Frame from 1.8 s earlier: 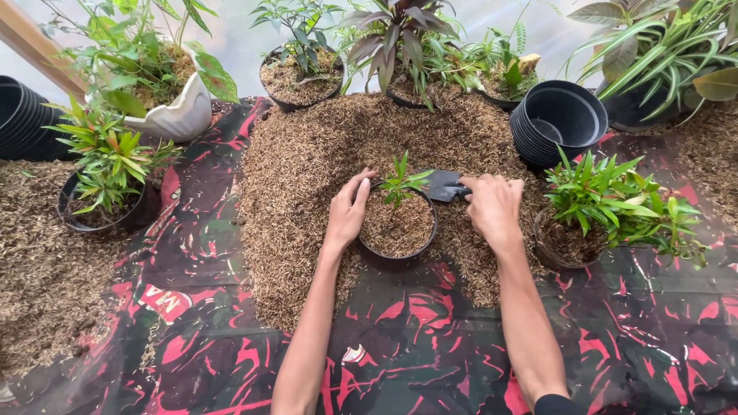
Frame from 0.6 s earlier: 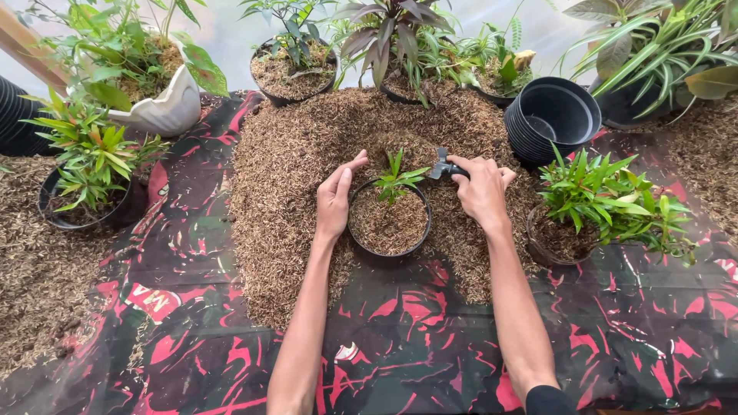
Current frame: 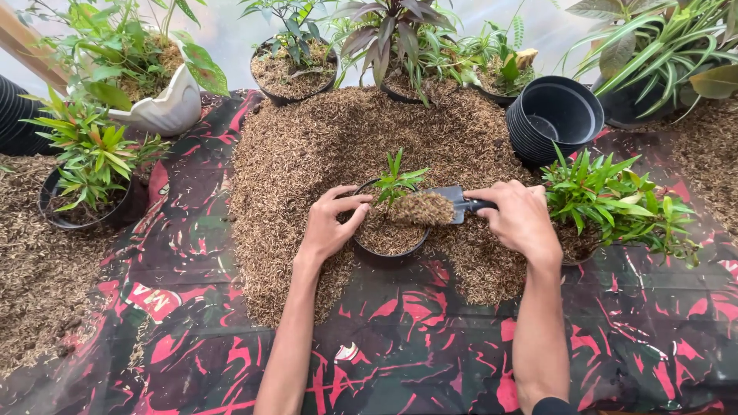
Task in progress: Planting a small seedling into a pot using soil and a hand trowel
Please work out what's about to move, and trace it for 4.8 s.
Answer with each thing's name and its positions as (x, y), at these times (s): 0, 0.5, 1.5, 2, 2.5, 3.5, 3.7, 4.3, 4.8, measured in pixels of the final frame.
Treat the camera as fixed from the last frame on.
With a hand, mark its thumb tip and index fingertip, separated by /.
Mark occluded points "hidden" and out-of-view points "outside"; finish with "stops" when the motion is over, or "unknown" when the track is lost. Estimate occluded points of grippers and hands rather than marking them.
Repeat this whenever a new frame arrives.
black hand trowel: (450, 205) (451, 206) (444, 183) (448, 160) (485, 143) (438, 160) (476, 168) (451, 167) (438, 169)
left hand: (364, 207)/(367, 210) (366, 226)/(359, 186) (369, 214)/(370, 192) (378, 210)/(374, 184) (381, 213)/(378, 189) (376, 211)/(379, 191) stops
right hand: (479, 210)/(467, 197) (482, 217)/(467, 198) (469, 203)/(464, 187) (464, 189)/(456, 191) (490, 166)/(502, 165) (457, 177)/(458, 181) (483, 186)/(498, 181) (472, 173)/(466, 165) (453, 173)/(446, 168)

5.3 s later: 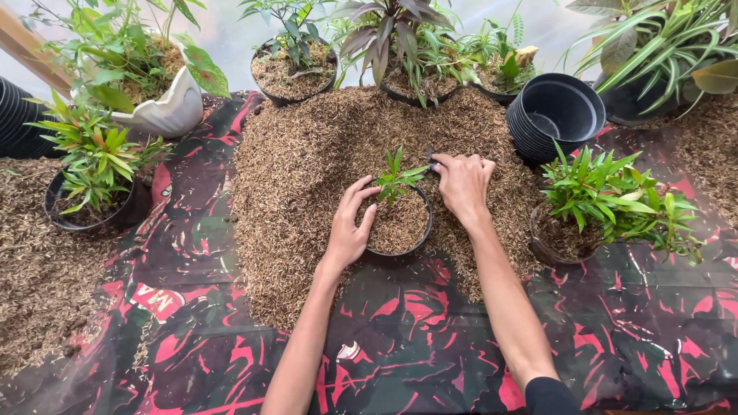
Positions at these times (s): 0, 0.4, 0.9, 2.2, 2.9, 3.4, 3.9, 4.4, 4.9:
black hand trowel: (431, 163) (450, 162) (448, 191) (449, 220) (431, 180) (440, 223) (450, 210) (438, 156) (464, 196)
left hand: (373, 207)/(381, 190) (367, 203)/(376, 185) (368, 202)/(377, 200) (375, 232)/(379, 227) (361, 192)/(369, 170) (377, 231)/(381, 224) (358, 215)/(366, 205) (376, 219)/(382, 213) (384, 217)/(383, 211)
right hand: (438, 166)/(432, 162) (458, 166)/(452, 158) (471, 193)/(464, 187) (479, 218)/(465, 207) (456, 189)/(449, 181) (469, 219)/(456, 211) (476, 211)/(468, 204) (451, 188)/(435, 188) (400, 204)/(411, 203)

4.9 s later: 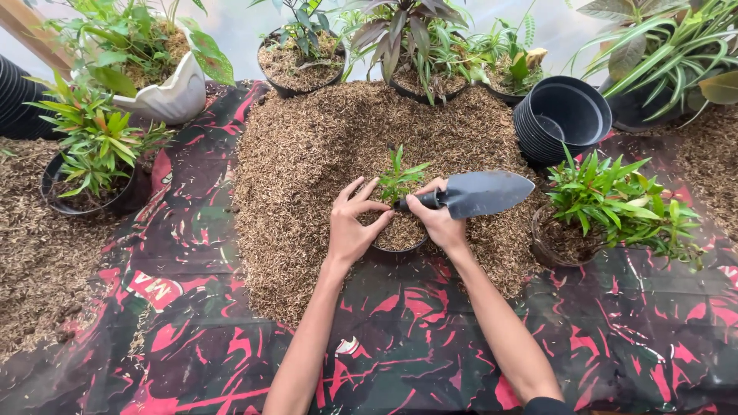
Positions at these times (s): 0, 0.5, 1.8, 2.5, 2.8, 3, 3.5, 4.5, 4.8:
black hand trowel: (470, 196) (498, 215) (491, 218) (488, 181) (482, 177) (477, 170) (465, 166) (466, 199) (471, 217)
left hand: (390, 214)/(389, 208) (393, 213)/(392, 206) (394, 214)/(391, 208) (393, 214)/(392, 207) (388, 205)/(386, 193) (370, 189)/(378, 179) (372, 196)/(380, 195) (390, 210)/(389, 207) (390, 212)/(389, 209)
right hand: (406, 202)/(417, 200) (442, 204)/(447, 217) (441, 198)/(450, 213) (428, 176)/(431, 189) (419, 175)/(426, 186) (411, 169)/(417, 182) (399, 180)/(405, 186) (407, 195)/(413, 203) (414, 206)/(420, 216)

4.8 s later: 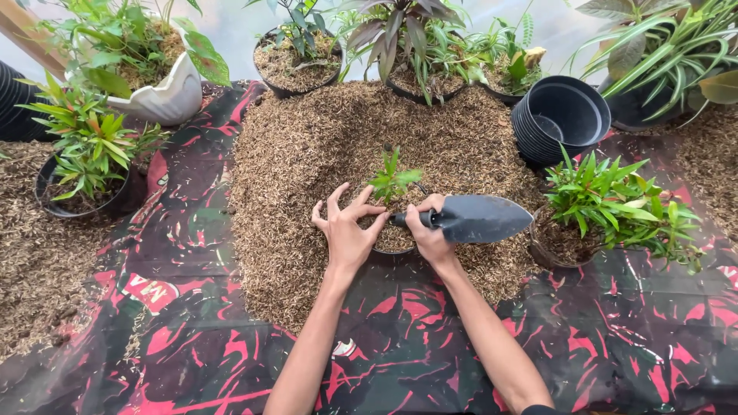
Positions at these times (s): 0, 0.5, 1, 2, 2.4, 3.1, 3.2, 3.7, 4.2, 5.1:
black hand trowel: (467, 219) (466, 231) (458, 242) (481, 220) (491, 207) (486, 180) (470, 170) (483, 167) (487, 173) (473, 190)
left hand: (386, 214)/(385, 211) (388, 215)/(385, 212) (364, 214)/(357, 177) (367, 206)/(371, 193) (374, 208)/(378, 197) (380, 207)/(383, 195) (383, 207)/(384, 204) (379, 204)/(386, 189) (380, 206)/(385, 195) (382, 210)/(386, 193)
right hand: (409, 208)/(416, 218) (408, 217)/(417, 234) (404, 220)/(416, 237) (427, 211)/(438, 224) (432, 208)/(438, 219) (427, 175)/(434, 187) (416, 184)/(422, 190) (423, 169)/(428, 178) (433, 193)/(440, 202) (414, 185)/(419, 198)

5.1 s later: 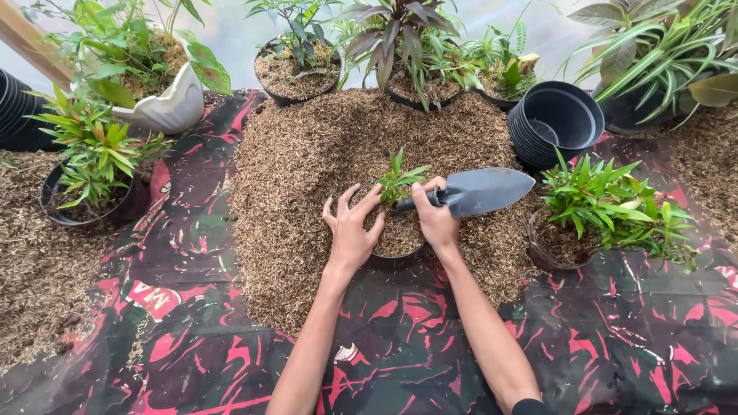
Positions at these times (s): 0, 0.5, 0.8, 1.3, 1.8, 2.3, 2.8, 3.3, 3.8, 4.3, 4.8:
black hand trowel: (470, 194) (478, 182) (462, 174) (467, 193) (446, 194) (441, 174) (440, 175) (450, 172) (446, 196) (444, 233) (442, 185)
left hand: (382, 214)/(385, 197) (372, 212)/(376, 197) (378, 211)/(380, 207) (370, 192)/(365, 172) (371, 182)/(372, 166) (369, 181)/(375, 167) (371, 168)/(387, 155) (364, 189)/(376, 173) (365, 201)/(376, 196) (387, 241)/(369, 185) (377, 204)/(383, 192)
right hand: (412, 189)/(418, 202) (415, 174)/(419, 185) (399, 187)/(406, 198) (484, 224)/(489, 211) (463, 209)/(457, 191) (456, 183)/(453, 169) (448, 184)/(446, 165) (458, 183)/(457, 163) (468, 209)/(462, 188) (469, 242)/(461, 224) (469, 206)/(465, 185)

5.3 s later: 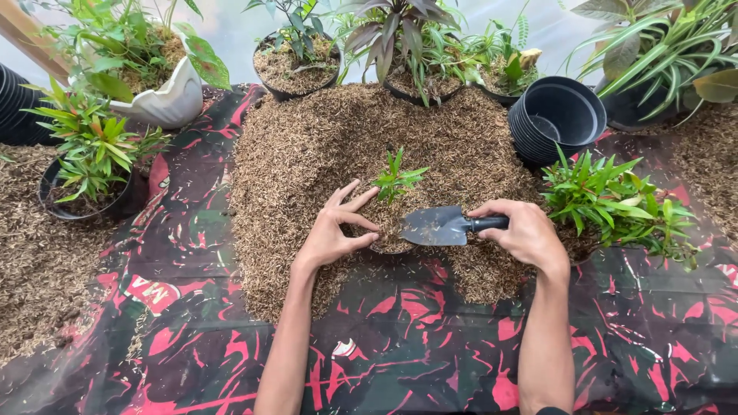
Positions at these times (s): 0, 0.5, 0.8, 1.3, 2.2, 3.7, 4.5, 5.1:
black hand trowel: (450, 226) (437, 195) (444, 216) (443, 194) (472, 193) (475, 193) (466, 210) (474, 188)
left hand: (376, 239)/(380, 230) (365, 214)/(376, 193) (382, 243)/(388, 234) (365, 210)/(374, 199) (387, 218)/(385, 208) (392, 220)/(384, 193) (391, 219)/(384, 192) (375, 209)/(378, 200)
right hand: (483, 237)/(472, 218) (461, 211)/(456, 190) (476, 230)/(467, 211) (469, 213)/(464, 191) (409, 198)/(414, 202) (419, 198)/(425, 212) (411, 213)/(417, 230) (417, 191)/(424, 204)

